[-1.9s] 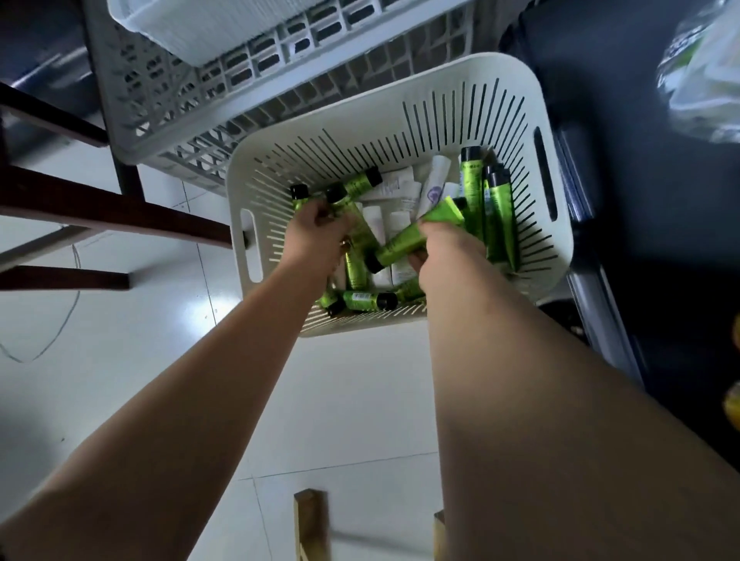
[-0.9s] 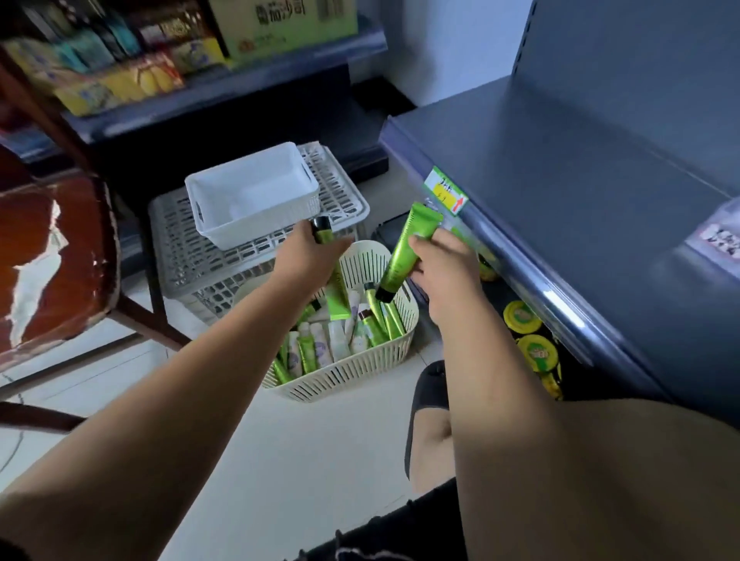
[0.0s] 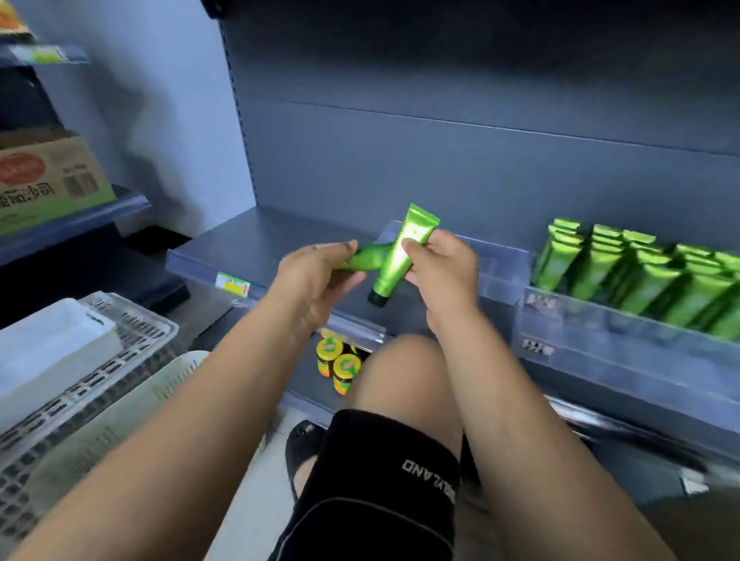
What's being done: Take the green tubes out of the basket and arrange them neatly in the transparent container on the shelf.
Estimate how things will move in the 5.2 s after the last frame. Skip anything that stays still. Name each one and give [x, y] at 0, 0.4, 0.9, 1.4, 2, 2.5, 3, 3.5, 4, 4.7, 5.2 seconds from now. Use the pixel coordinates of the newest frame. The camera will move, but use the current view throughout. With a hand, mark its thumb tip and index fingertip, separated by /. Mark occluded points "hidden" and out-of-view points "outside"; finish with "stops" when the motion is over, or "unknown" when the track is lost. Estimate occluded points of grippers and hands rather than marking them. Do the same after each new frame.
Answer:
green tube with black cap: [368, 258] [542, 291] [645, 305] [724, 293] [714, 317] [707, 323] [699, 321] [706, 324] [706, 321] [717, 313] [717, 313]
green tube with black cap: [402, 254] [609, 286] [731, 311] outside outside outside outside outside outside outside hidden
left hand: [354, 246]/[351, 250] [538, 293]/[532, 285] [646, 303]/[629, 290] [724, 280]/[702, 268] [724, 307]/[726, 282] [707, 311]/[716, 292] [698, 310]/[698, 289] [693, 318]/[689, 306] [686, 328]/[682, 320] [662, 310]/[636, 285] [326, 328]/[292, 300]
right hand: [403, 246]/[401, 249] [602, 271]/[624, 293] [729, 293]/outside outside outside outside outside outside outside [696, 307]/outside [344, 314]/[358, 270]

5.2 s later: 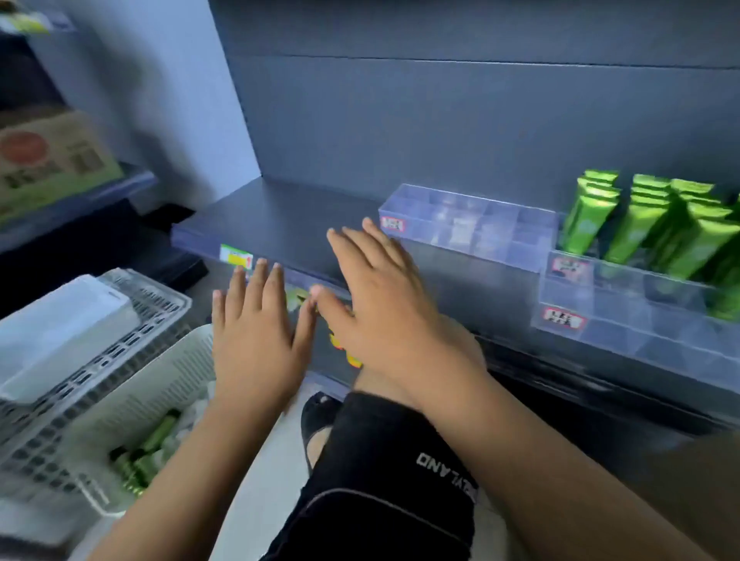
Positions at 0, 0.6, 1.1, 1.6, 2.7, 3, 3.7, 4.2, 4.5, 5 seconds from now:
green tube with black cap: hidden hidden [124, 453] [141, 470] [138, 425] [149, 441] [149, 440] [121, 355] [112, 269] [415, 163]
green tube with black cap: hidden [154, 457] [154, 457] [165, 462] [178, 451] [179, 451] [171, 433] [141, 327] [131, 266] [451, 170]
left hand: [307, 300]/[272, 271] [136, 452]/[107, 458] [126, 452]/[131, 461] [141, 459]/[137, 463] [134, 442]/[136, 439] [144, 455]/[145, 453] [152, 452]/[156, 448] [129, 371]/[123, 354] [121, 285]/[116, 269] [405, 193]/[414, 165]
right hand: [320, 284]/[339, 235] [160, 409]/[178, 400] [191, 403]/[194, 404] [169, 460]/[157, 448] [178, 427]/[177, 427] [164, 457]/[173, 453] [170, 433]/[174, 426] [148, 327]/[155, 332] [146, 257]/[164, 266] [461, 156]/[457, 152]

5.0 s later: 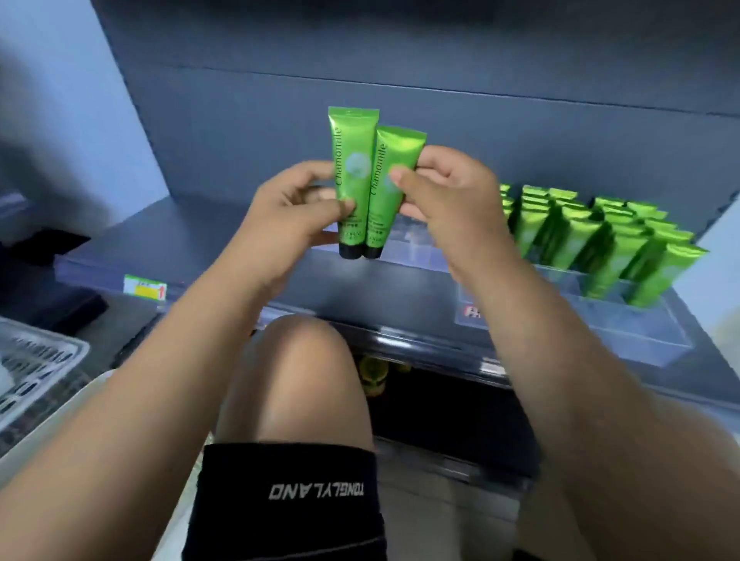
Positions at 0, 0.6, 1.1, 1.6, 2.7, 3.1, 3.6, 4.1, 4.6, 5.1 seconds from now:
green tube with black cap: [353, 182] [590, 228] [555, 228] [538, 250] stops
green tube with black cap: [390, 191] [645, 240] [599, 234] [584, 253] [578, 260] stops
left hand: [346, 211]/[352, 183] [584, 243]/[583, 226] [552, 231]/[549, 221] [533, 250]/[518, 245] [523, 258]/[516, 249] [523, 258]/[516, 249] [520, 257]/[513, 248] [520, 257]/[521, 242] stops
right hand: [396, 176]/[391, 172] [649, 234]/[643, 239] [601, 225]/[619, 201] [590, 241]/[596, 220] [597, 254]/[594, 229] [603, 253]/[594, 229] [604, 254]/[596, 228] [604, 251]/[587, 221] [608, 245]/[589, 222] [610, 244]/[593, 221]

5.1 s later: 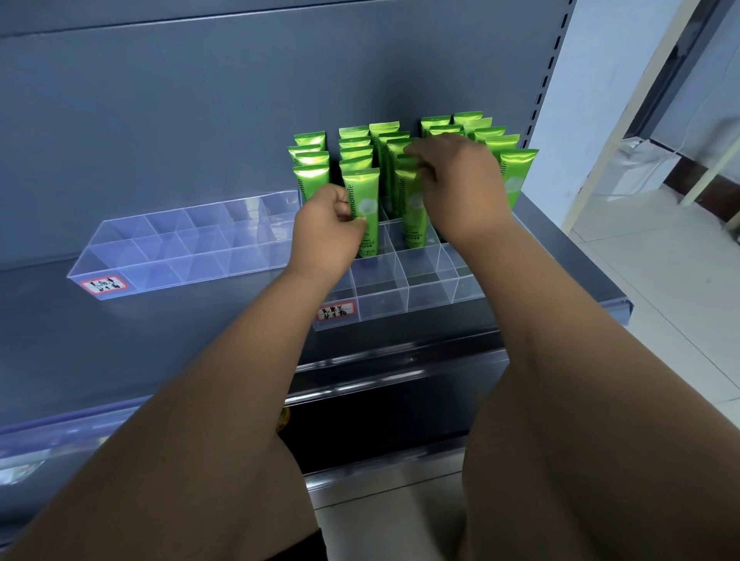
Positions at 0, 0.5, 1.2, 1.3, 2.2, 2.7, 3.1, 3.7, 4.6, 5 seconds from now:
left hand: [359, 220]/[350, 208] [359, 221]/[349, 210] [355, 216]/[346, 198] [351, 217]/[347, 204] outside outside outside outside outside outside
right hand: [436, 175]/[411, 152] [436, 170]/[413, 161] [433, 177]/[416, 168] [429, 174]/[415, 170] outside outside outside outside outside outside

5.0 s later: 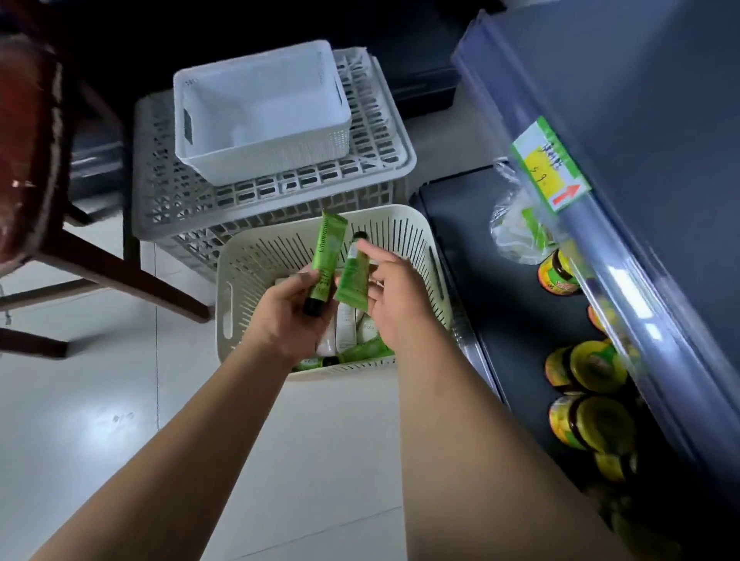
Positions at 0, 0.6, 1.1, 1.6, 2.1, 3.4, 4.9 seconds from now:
green tube with black cap: [325, 261] [378, 191] hidden hidden hidden hidden hidden
green tube with black cap: [354, 272] [481, 181] hidden hidden hidden hidden hidden
left hand: [321, 278]/[328, 275] [371, 212]/[386, 213] unknown
right hand: [372, 281]/[355, 243] [435, 195]/[440, 217] unknown

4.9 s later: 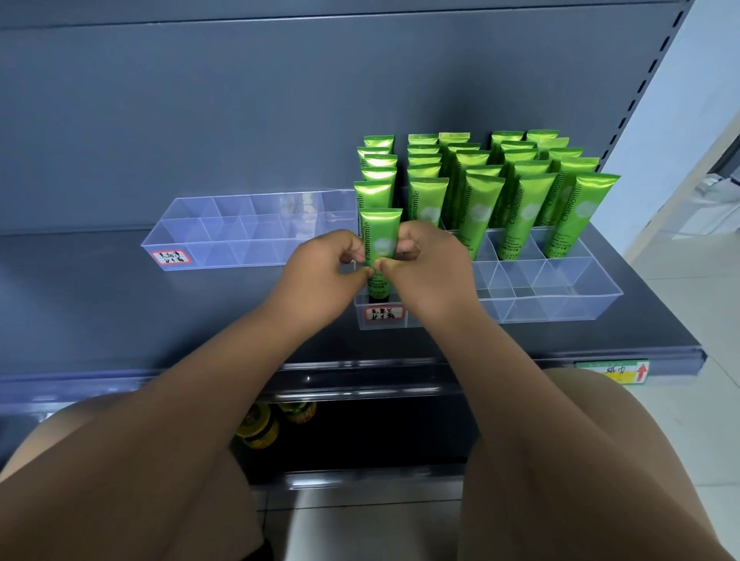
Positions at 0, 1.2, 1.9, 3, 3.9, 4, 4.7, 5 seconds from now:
green tube with black cap: [379, 249] [365, 185] hidden hidden hidden hidden hidden hidden
left hand: [366, 269]/[365, 262] [302, 263]/[264, 231] outside outside outside outside outside outside
right hand: [383, 264]/[390, 257] [335, 244]/[361, 192] outside outside outside outside outside outside

